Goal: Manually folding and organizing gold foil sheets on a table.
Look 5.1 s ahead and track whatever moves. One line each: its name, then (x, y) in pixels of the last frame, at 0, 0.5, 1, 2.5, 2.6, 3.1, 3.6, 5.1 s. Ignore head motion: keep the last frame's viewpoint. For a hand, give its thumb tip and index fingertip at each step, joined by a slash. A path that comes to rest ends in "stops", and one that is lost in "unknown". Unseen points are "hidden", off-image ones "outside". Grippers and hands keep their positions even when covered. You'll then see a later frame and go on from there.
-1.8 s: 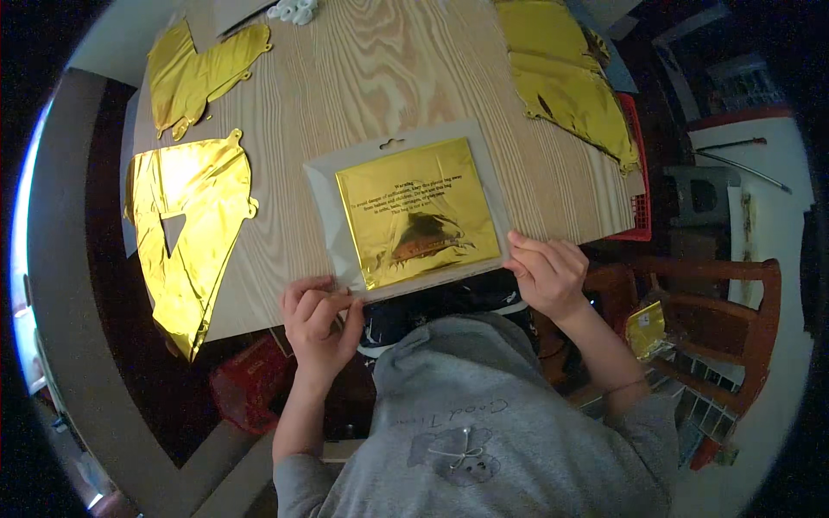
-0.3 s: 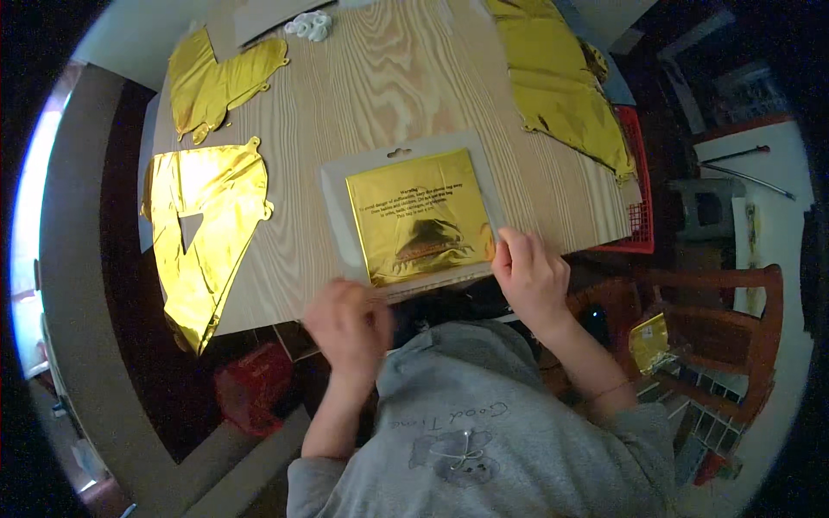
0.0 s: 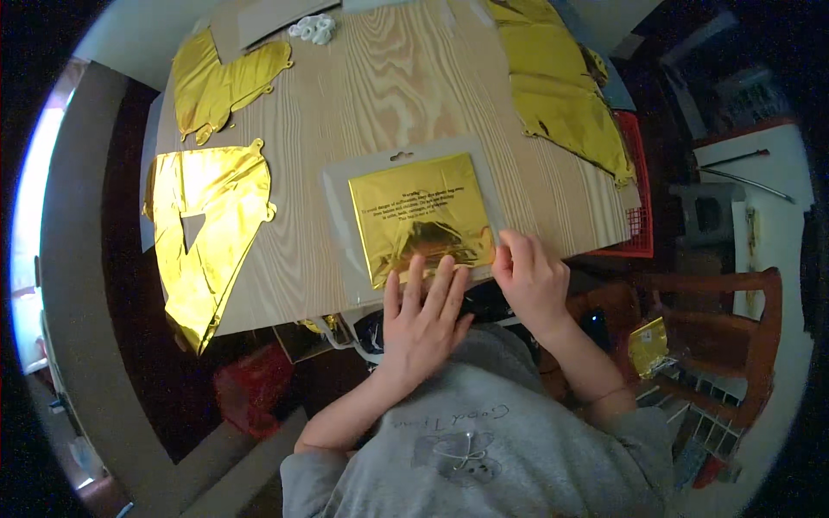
clear packet with folded gold foil: (417, 220) (414, 219) (413, 219) (419, 184) (408, 191) (402, 183) (411, 192) (413, 192)
left hand: (464, 318)/(455, 266) (438, 324)/(401, 271) (428, 321)/(403, 272) (321, 217)/(313, 174) (334, 223)/(317, 166) (331, 196)/(322, 174) (391, 207)/(373, 162) unknown
right hand: (502, 246)/(505, 233) (503, 248)/(505, 233) (504, 281)/(486, 252) (527, 183)/(529, 145) (503, 192)/(502, 165) (476, 193)/(488, 138) (456, 193)/(466, 141) (464, 248)/(453, 147)

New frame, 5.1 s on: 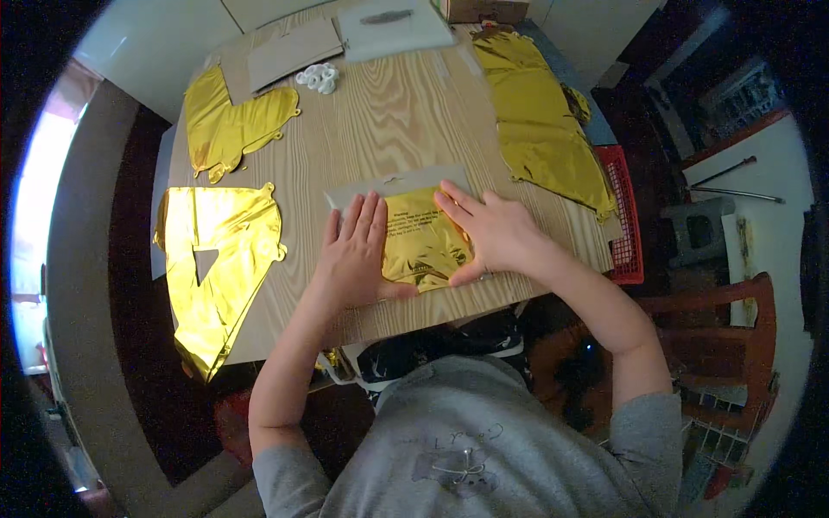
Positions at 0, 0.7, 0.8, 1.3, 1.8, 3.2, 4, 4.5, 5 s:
clear packet with folded gold foil: (412, 236) (407, 236) (404, 237) (398, 145) (395, 181) (398, 154) (383, 198) (395, 231) (403, 235)
right hand: (459, 286)/(447, 193) (453, 281)/(465, 181) (450, 266)/(470, 176) (493, 147)/(499, 130) (494, 161)/(475, 110) (474, 110)/(463, 108) (465, 202)/(460, 183) (470, 231)/(474, 202) (421, 237)/(409, 199)

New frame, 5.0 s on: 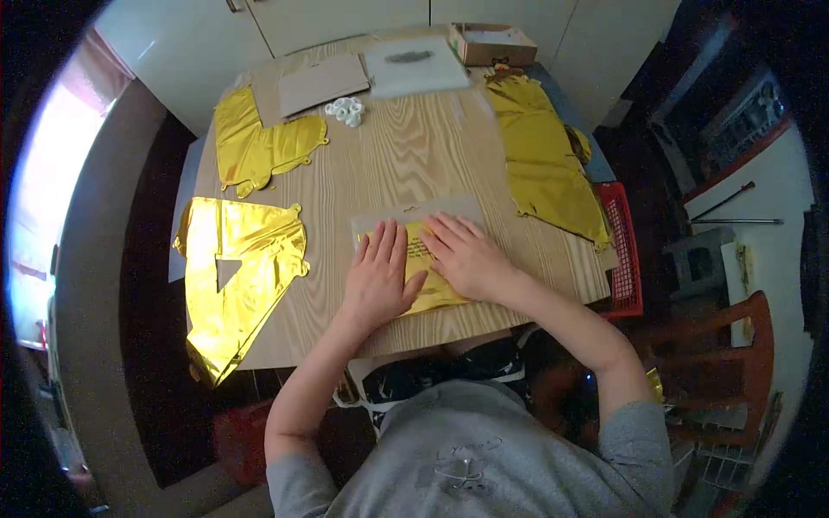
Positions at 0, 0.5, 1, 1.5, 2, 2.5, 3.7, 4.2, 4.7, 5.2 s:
clear packet with folded gold foil: (417, 262) (418, 260) (420, 263) (413, 268) (392, 216) (488, 226) (593, 275) (623, 271) hidden hidden
left hand: (421, 272)/(398, 226) (420, 279)/(383, 224) (413, 313)/(382, 225) (362, 237)/(337, 207) (312, 188)/(306, 187) (363, 260)/(362, 258) (493, 341)/(503, 326) (505, 375)/(518, 347) (373, 387)/(378, 389) (318, 382)/(318, 385)
right hand: (433, 265)/(424, 229) (433, 278)/(426, 235) (431, 307)/(425, 234) (436, 281)/(429, 238) (459, 252)/(458, 244) (532, 253)/(517, 239) (610, 287)/(614, 287) (512, 363)/(514, 367) (412, 379)/(417, 378) (409, 398)/(405, 388)

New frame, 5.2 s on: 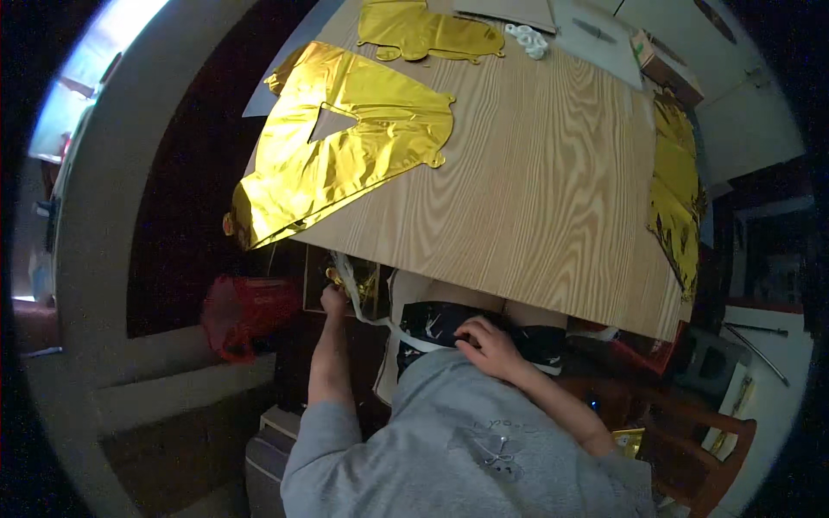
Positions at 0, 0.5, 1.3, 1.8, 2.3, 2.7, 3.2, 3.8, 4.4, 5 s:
gold foil letter A balloon: (363, 136) (363, 136) (351, 110) (356, 105) (320, 107) (267, 117) (181, 78) (161, 38) (521, 128) (549, 199)
left hand: (344, 285)/(342, 287) (359, 259)/(363, 256) (376, 171)/(365, 137) (384, 163)/(380, 141) (287, 109)/(282, 119) (207, 78)/(204, 81) (124, 52)/(121, 62) (148, 3)/(143, 1) unknown
right hand: (458, 345)/(459, 333) (461, 345)/(460, 331) (422, 176)/(431, 137) (411, 171)/(400, 138) (414, 168)/(413, 135) (409, 168)/(412, 133) (407, 171)/(414, 132) (405, 167)/(425, 114) (599, 159)/(613, 125) (629, 206)/(630, 204)

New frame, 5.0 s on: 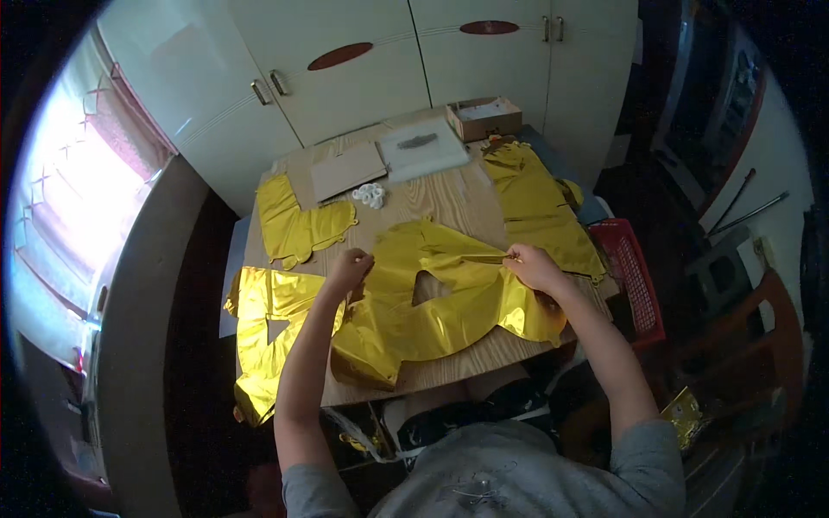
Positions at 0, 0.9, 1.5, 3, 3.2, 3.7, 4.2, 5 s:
gold foil letter A balloon: (443, 300) (464, 289) (465, 290) (439, 267) (445, 263) (454, 271) (376, 328) (376, 328)
large gold foil balloon sheet: (538, 207) (538, 207) (538, 207) (538, 207) (538, 207) (543, 211) (544, 209) (607, 128)
left hand: (372, 253)/(368, 260) (433, 331)/(424, 285) (366, 376)/(339, 335) (370, 366)/(354, 334) (402, 347)/(398, 315) (430, 350)/(432, 312) (497, 270)/(501, 246) (547, 249)/(536, 214)
right hand: (505, 261)/(509, 257) (463, 210)/(456, 199) (477, 192)/(476, 180) (452, 301)/(442, 275) (467, 280)/(459, 255) (537, 250)/(535, 234) (556, 210)/(556, 224) (641, 110)/(633, 110)

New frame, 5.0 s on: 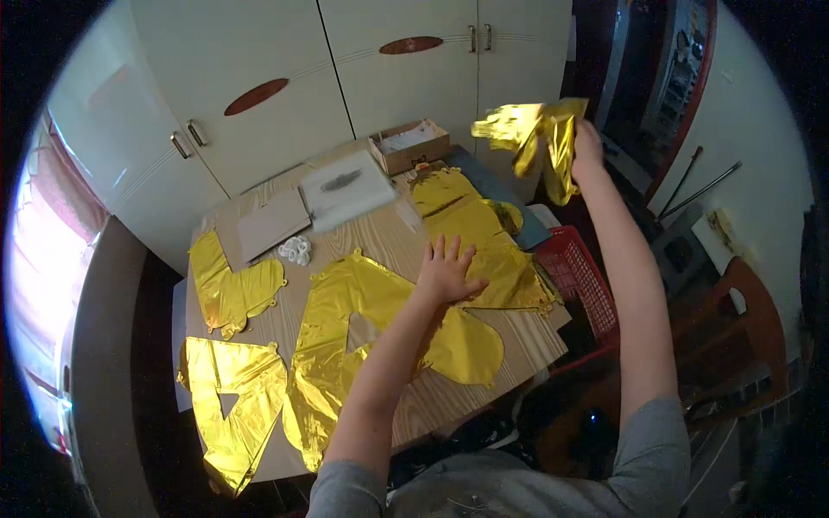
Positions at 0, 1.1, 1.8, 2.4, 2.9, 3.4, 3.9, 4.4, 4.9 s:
large gold foil balloon sheet: (538, 140) (388, 341) (392, 349) (391, 342) (394, 348) (394, 347) (386, 341) stops
left hand: (484, 281)/(468, 244) (336, 322)/(317, 294) (370, 330)/(353, 296) (372, 317)/(362, 284) (373, 321)/(361, 289) (376, 322)/(361, 290) (285, 300)/(280, 285) (250, 308)/(250, 304) (257, 308)/(251, 306)
right hand: (574, 115)/(564, 115) (406, 419)/(400, 405) (437, 334)/(423, 314) (436, 331)/(420, 317) (443, 334)/(426, 326) (444, 331)/(429, 323) (396, 309)/(384, 298) (279, 294)/(279, 286) (273, 282)/(274, 279)

